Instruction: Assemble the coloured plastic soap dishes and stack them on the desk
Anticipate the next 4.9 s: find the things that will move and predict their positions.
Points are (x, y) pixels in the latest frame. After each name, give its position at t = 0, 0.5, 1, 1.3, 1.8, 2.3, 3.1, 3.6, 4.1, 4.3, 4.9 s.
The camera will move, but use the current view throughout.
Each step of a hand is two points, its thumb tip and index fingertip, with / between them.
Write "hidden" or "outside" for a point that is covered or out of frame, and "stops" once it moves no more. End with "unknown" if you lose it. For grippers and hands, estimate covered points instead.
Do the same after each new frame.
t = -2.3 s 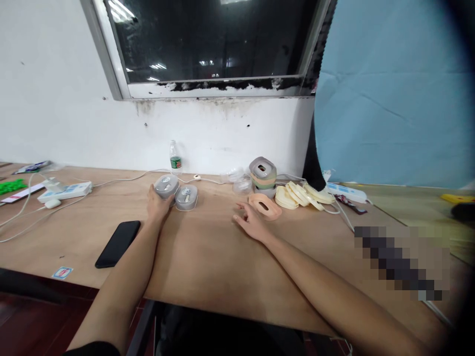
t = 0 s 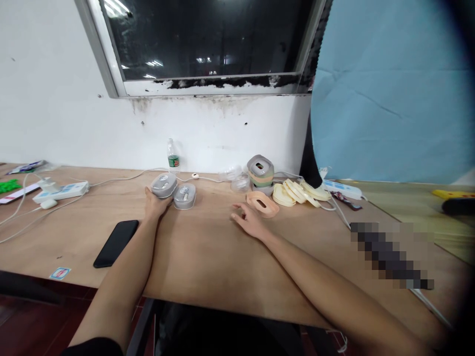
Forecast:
peach slotted soap dish body: (262, 204) (262, 202) (246, 204) (238, 205) (229, 206) (232, 203) (232, 203) (232, 203) (232, 203) (232, 203) (246, 195)
cream soap dish tray: hidden hidden hidden hidden hidden hidden hidden (305, 194) (245, 217) (235, 229) (227, 222)
left hand: (173, 198)/(145, 187) (170, 198)/(139, 187) (174, 199)/(144, 186) (170, 198)/(143, 185) (196, 201)/(194, 188) (267, 286)/(262, 281) (265, 242)/(267, 228) (229, 222)/(228, 213) (219, 205)/(217, 196) (225, 220)/(219, 208) (214, 205)/(208, 201)
right hand: (235, 215)/(233, 206) (244, 208)/(244, 200) (237, 215)/(234, 205) (237, 215)/(235, 203) (235, 217)/(235, 201) (283, 193)/(285, 189) (301, 195)/(312, 187) (306, 202)/(309, 194) (254, 207)/(252, 205) (243, 211)/(241, 211) (248, 208)/(252, 203)

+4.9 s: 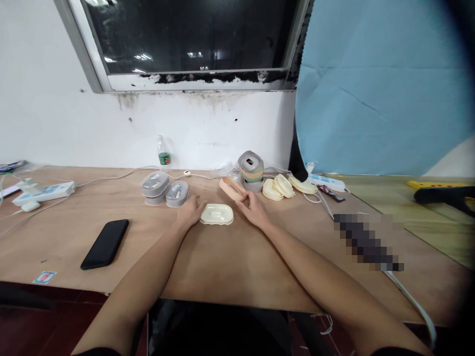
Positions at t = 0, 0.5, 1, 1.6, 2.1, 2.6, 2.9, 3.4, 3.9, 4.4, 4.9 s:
peach slotted soap dish body: (233, 190) (225, 202) (216, 211) (217, 213) (217, 212) (218, 212) (218, 212) (220, 213) stops
clear soap dish lid: hidden hidden hidden (232, 181) (237, 185) (221, 201) (220, 202) stops
left hand: (205, 201)/(199, 198) (213, 204)/(209, 191) (205, 208)/(198, 217) (206, 207)/(200, 216) (207, 206)/(200, 216) (208, 197)/(208, 193) (209, 200)/(205, 195) (209, 204)/(207, 203) (218, 220)/(210, 195) (217, 223)/(213, 197) (213, 222)/(212, 198)
right hand: (238, 203)/(242, 199) (234, 208)/(240, 196) (228, 207)/(230, 211) (235, 183)/(236, 174) (245, 192)/(250, 191) (235, 201)/(237, 207) (234, 200)/(237, 213) (231, 206)/(238, 217) (234, 203)/(239, 215) stops

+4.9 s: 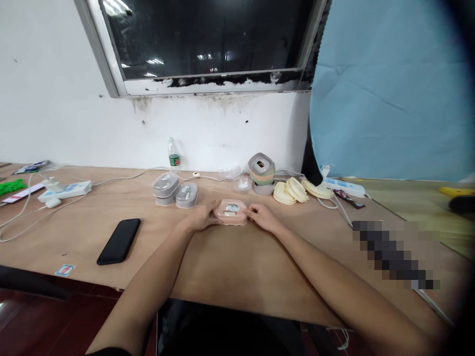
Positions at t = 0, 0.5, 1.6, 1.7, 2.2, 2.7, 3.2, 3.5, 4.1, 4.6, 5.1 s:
peach slotted soap dish body: (231, 213) (216, 191) (185, 188) stops
clear soap dish lid: (232, 208) (217, 188) (185, 183) stops
cream soap dish tray: (297, 189) (297, 189) (296, 187) (296, 187) (264, 185) (232, 216) (233, 217) (231, 217) (231, 226) stops
grey slotted soap dish body: (260, 164) (260, 164) (260, 164) (260, 164) (260, 164) (260, 164) (261, 164) (259, 162) (232, 209) (230, 215) (230, 216)
left hand: (222, 224)/(222, 200) (211, 203)/(208, 185) (227, 216)/(223, 202) (229, 222)/(225, 209) (228, 218)/(219, 198) (226, 217)/(222, 208) (228, 218)/(224, 208) (227, 214)/(220, 199) (220, 203)/(216, 195) (221, 209)/(217, 210) (217, 211)/(217, 208)
right hand: (243, 209)/(251, 218) (243, 209)/(247, 217) (295, 194)/(298, 187) (294, 196)/(296, 187) (277, 193)/(276, 188) (251, 197)/(250, 188) (264, 175)/(261, 174) (261, 180)/(263, 175) (249, 203)/(245, 197) (243, 207)/(241, 204) (239, 186)/(238, 182)

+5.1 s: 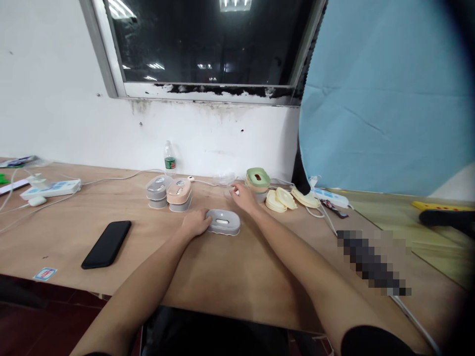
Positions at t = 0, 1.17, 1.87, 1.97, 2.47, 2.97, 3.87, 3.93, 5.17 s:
grey slotted soap dish body: (223, 222) (224, 222) (224, 222) (223, 222) (223, 215) (164, 175) (155, 181) stops
clear soap dish lid: (235, 191) (224, 216) (225, 216) (224, 215) (224, 212) (164, 170) (155, 177) stops
cream soap dish tray: hidden hidden hidden hidden (286, 197) (286, 197) (286, 197) (286, 197) (232, 210)
left hand: (211, 216)/(210, 213) (216, 210)/(211, 205) (218, 216)/(214, 205) (218, 222)/(213, 206) (216, 231)/(216, 201) (173, 187)/(145, 173) (159, 186)/(137, 180) (158, 186)/(136, 181) (218, 214)/(214, 193)

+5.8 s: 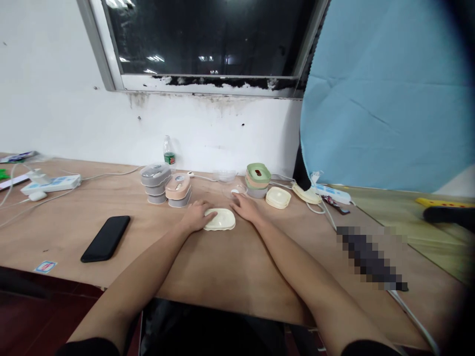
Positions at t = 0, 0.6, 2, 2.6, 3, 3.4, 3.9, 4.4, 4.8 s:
cream soap dish tray: (220, 220) (219, 220) (219, 222) (217, 222) (213, 229) (213, 229) (218, 233) (216, 231) (213, 224)
green slotted soap dish body: (258, 173) (257, 173) (260, 176) (240, 182) (220, 207) (218, 220) (221, 221) (218, 220) (215, 213)
clear soap dish lid: (235, 188) (235, 188) (235, 188) (235, 188) (235, 188) (235, 188) (235, 188) (235, 188) (230, 196)
left hand: (216, 213)/(215, 207) (215, 215)/(215, 208) (216, 217)/(216, 210) (215, 211)/(209, 193) (210, 204)/(210, 192) (207, 212)/(210, 211) (209, 212)/(211, 203) (207, 214)/(212, 209) (204, 207)/(206, 203)
right hand: (232, 204)/(231, 192) (257, 189)/(256, 179) (258, 190)/(258, 185) (246, 198)/(246, 189) (235, 205)/(232, 196) (229, 209)/(225, 209) (230, 209)/(227, 210) (230, 210)/(226, 205) (236, 207)/(233, 199)

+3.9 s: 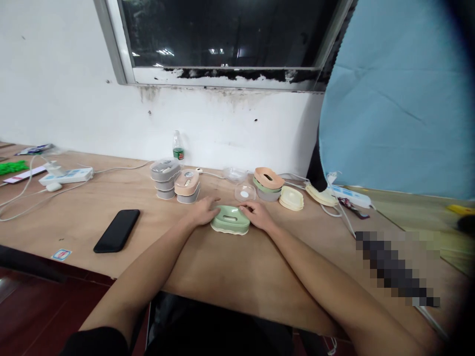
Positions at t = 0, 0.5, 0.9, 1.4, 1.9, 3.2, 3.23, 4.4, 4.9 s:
cream soap dish tray: (229, 232) (228, 229) (224, 222) hidden hidden hidden hidden hidden hidden
green slotted soap dish body: (230, 220) (227, 218) (224, 210) (226, 213) (226, 212) (231, 209) (229, 208) (188, 175) (186, 177)
clear soap dish lid: (244, 191) (244, 191) (244, 194) (230, 200) (226, 207) (232, 205) (231, 204) (188, 171) (186, 172)
left hand: (219, 210)/(220, 200) (216, 211)/(221, 206) (213, 204)/(215, 200) (218, 197)/(217, 186) (216, 199)/(215, 202) (224, 226)/(230, 199) (224, 224)/(229, 198) (197, 183)/(179, 168) (227, 220)/(225, 208)
right hand: (240, 208)/(236, 208) (240, 208)/(236, 203) (245, 205)/(243, 197) (247, 201)/(245, 199) (239, 203)/(248, 216) (247, 196)/(247, 208) (248, 196)/(247, 207) (234, 189)/(237, 180) (234, 191)/(237, 178)

